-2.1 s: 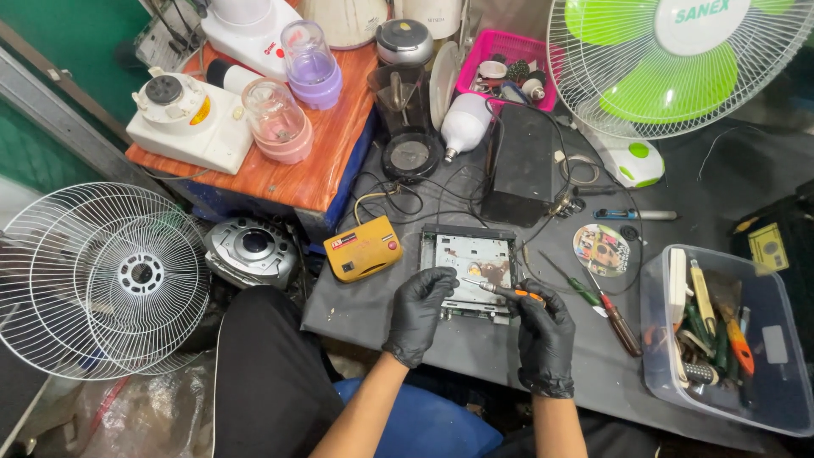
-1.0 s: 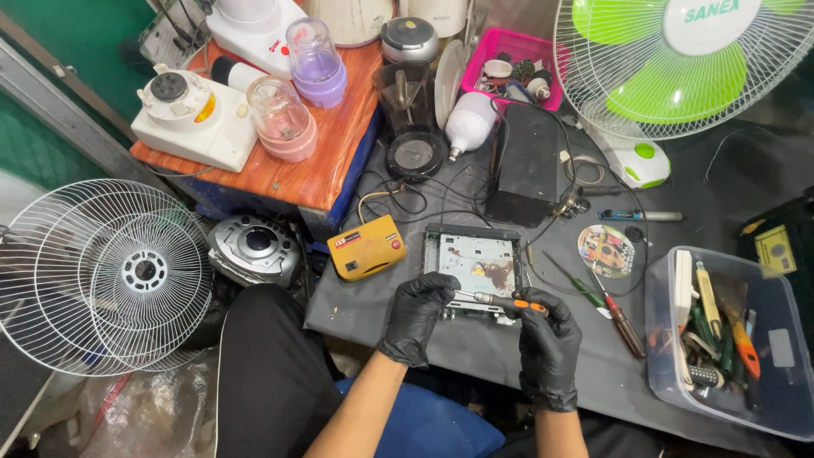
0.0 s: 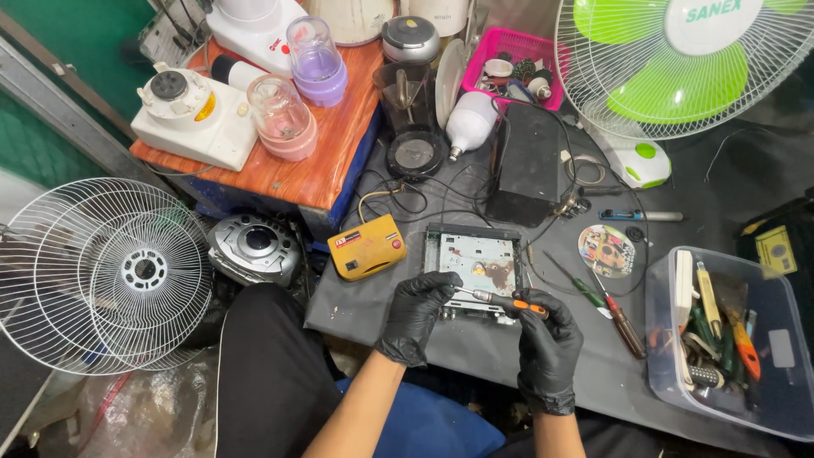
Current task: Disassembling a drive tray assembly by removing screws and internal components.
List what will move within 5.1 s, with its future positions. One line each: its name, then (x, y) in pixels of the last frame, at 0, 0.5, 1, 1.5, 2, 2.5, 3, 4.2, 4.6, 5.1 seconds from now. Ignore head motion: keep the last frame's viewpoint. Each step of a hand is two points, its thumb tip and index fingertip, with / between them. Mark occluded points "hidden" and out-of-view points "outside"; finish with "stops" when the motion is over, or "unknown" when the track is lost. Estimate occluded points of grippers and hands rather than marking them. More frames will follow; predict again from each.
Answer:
orange and black handled screwdriver: (506, 302) (505, 301) (505, 302) (499, 304) (494, 305) (494, 306) (470, 306) (455, 306) (456, 308) (466, 303)
left hand: (454, 288)/(455, 280) (453, 288)/(453, 279) (451, 291)/(454, 281) (448, 290)/(450, 284) (440, 286)/(445, 279) (438, 295)/(448, 286) (426, 282)/(434, 277) (415, 274)/(426, 271) (415, 276)/(426, 270) (421, 279)/(428, 268)
right hand: (525, 315)/(533, 299) (524, 313)/(532, 299) (524, 316)/(532, 303) (520, 315)/(527, 309) (511, 317)/(519, 307) (513, 317)/(520, 304) (478, 322)/(484, 308) (467, 325)/(472, 311) (468, 326)/(473, 311) (475, 320)/(480, 307)

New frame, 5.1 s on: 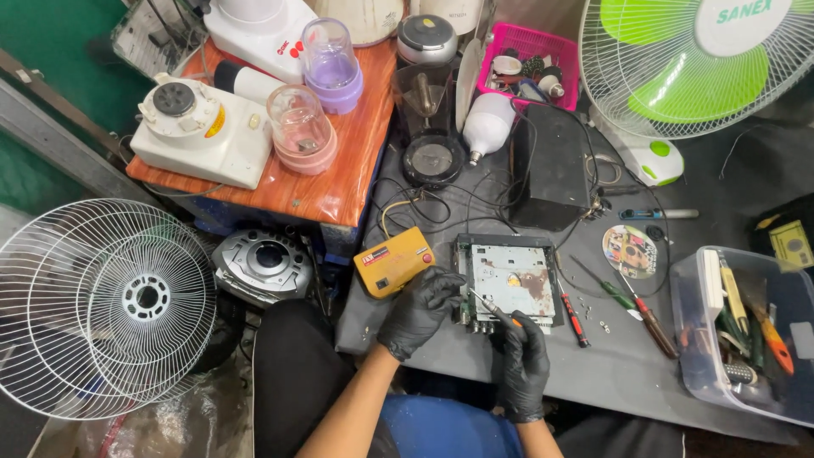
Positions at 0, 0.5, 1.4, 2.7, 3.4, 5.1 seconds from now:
left hand: (458, 296)/(465, 284) (459, 297)/(458, 284) (451, 291)/(453, 285) (451, 293)/(450, 292) (453, 297)/(445, 296) (457, 306)/(451, 310)
right hand: (514, 333)/(515, 319) (507, 334)/(508, 320) (507, 332)/(509, 315) (509, 333)/(512, 318) (502, 341)/(508, 325) (515, 346)/(518, 335)

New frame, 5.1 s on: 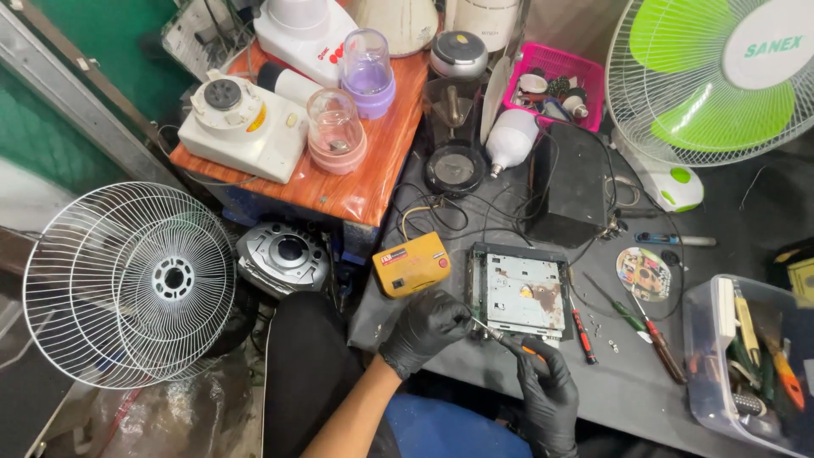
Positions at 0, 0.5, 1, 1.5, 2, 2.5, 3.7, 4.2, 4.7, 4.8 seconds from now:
orange and black handled screwdriver: (509, 342) (531, 373) (551, 401) (560, 374) (557, 363) (537, 324) (583, 325) (584, 323) (577, 324) (574, 322)
left hand: (468, 314)/(461, 318) (441, 389)/(434, 396) (482, 380)/(470, 383) (512, 352)/(509, 347) (514, 327)/(511, 327) (524, 306)/(516, 309) (548, 340)/(583, 315) (576, 330)/(579, 326) (569, 326)/(568, 324) (566, 327)/(564, 325)

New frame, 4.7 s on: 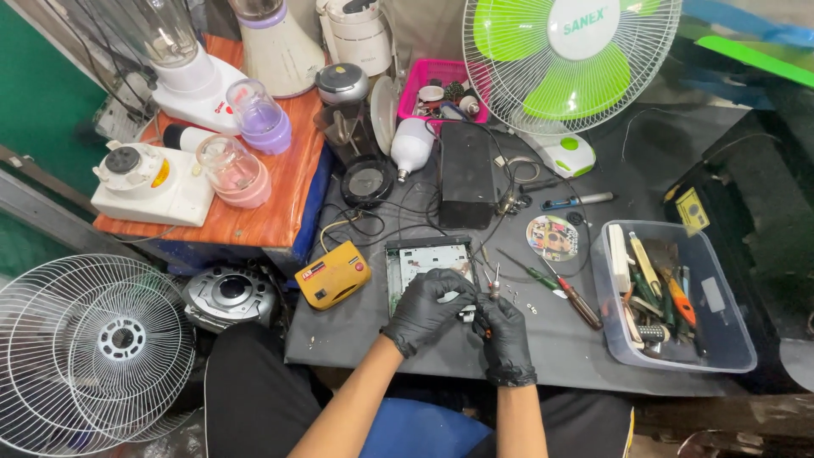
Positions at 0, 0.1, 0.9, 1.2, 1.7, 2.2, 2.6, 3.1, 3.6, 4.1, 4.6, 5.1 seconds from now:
orange and black handled screwdriver: (493, 294) (493, 293) (492, 293) (490, 290) (492, 290) (492, 292) (490, 289) (484, 291) (470, 303) (467, 303) (465, 308) (456, 304)
left hand: (475, 295)/(474, 294) (472, 297)/(471, 296) (466, 297)/(468, 297) (465, 290)/(468, 292) (472, 295)/(472, 292) (469, 295)/(469, 295) (470, 289)/(469, 289) (449, 282)/(454, 282) (443, 281)/(445, 276) (442, 282)/(443, 276) (440, 287)/(442, 282) (432, 294)/(435, 287)
right hand: (475, 300)/(478, 307) (475, 300)/(477, 306) (473, 297)/(475, 305) (471, 296)/(475, 306) (472, 294)/(475, 302) (469, 289)/(476, 303) (478, 295)/(471, 296) (481, 299)/(476, 283) (472, 320)/(469, 294) (466, 315)/(464, 293) stops

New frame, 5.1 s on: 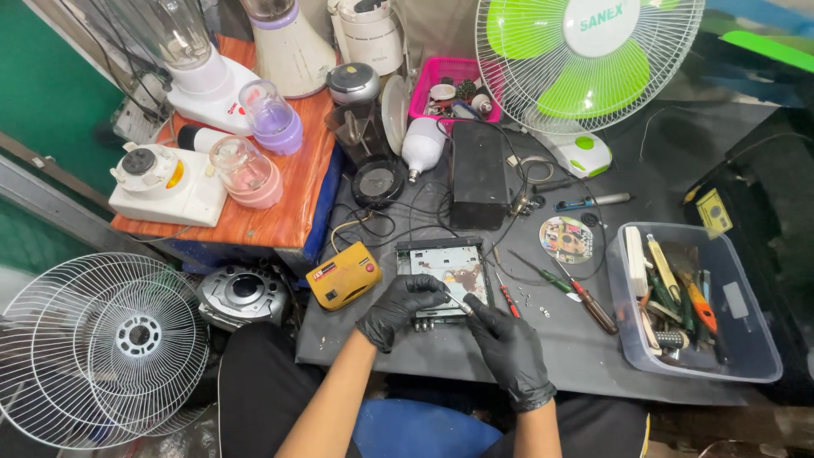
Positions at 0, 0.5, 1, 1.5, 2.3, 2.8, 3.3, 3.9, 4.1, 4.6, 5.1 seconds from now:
orange and black handled screwdriver: (466, 309) (458, 296) (471, 301) (481, 289) (474, 280) (469, 284) (484, 289) (525, 304) (531, 306) stops
left hand: (441, 298)/(445, 291) (440, 279)/(441, 275) (431, 271)/(436, 273) (433, 270)/(436, 268) (436, 274)/(437, 261) (430, 276)/(434, 263) (442, 278)/(444, 266) (491, 280)/(494, 274) (501, 282)/(502, 274) (506, 284)/(508, 275) (507, 280)/(511, 275)
right hand: (470, 321)/(469, 298) (458, 304)/(463, 288) (468, 303)/(474, 296) (475, 290)/(477, 280) (465, 280)/(468, 265) (468, 287)/(466, 273) (485, 299)/(488, 281) (526, 313)/(530, 297) (531, 314)/(537, 298) (537, 318)/(540, 301) (538, 320)/(542, 302)

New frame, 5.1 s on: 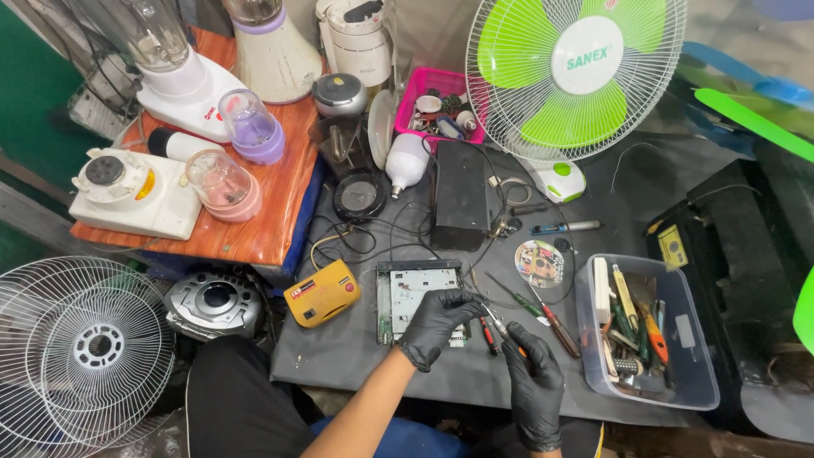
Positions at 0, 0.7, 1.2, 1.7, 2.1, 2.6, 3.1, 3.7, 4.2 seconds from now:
left hand: (482, 308)/(486, 303) (482, 307)/(487, 304) (477, 305)/(482, 304) (477, 304)/(481, 302) (475, 303)/(480, 300) (468, 303)/(475, 299) (459, 304)/(466, 304) stops
right hand: (508, 346)/(512, 330) (519, 341)/(520, 327) (516, 341)/(516, 326) (519, 342)/(520, 324) (516, 340)/(517, 324) (509, 340)/(512, 319) (505, 337)/(503, 317) (503, 338)/(495, 321) (501, 338)/(497, 322)

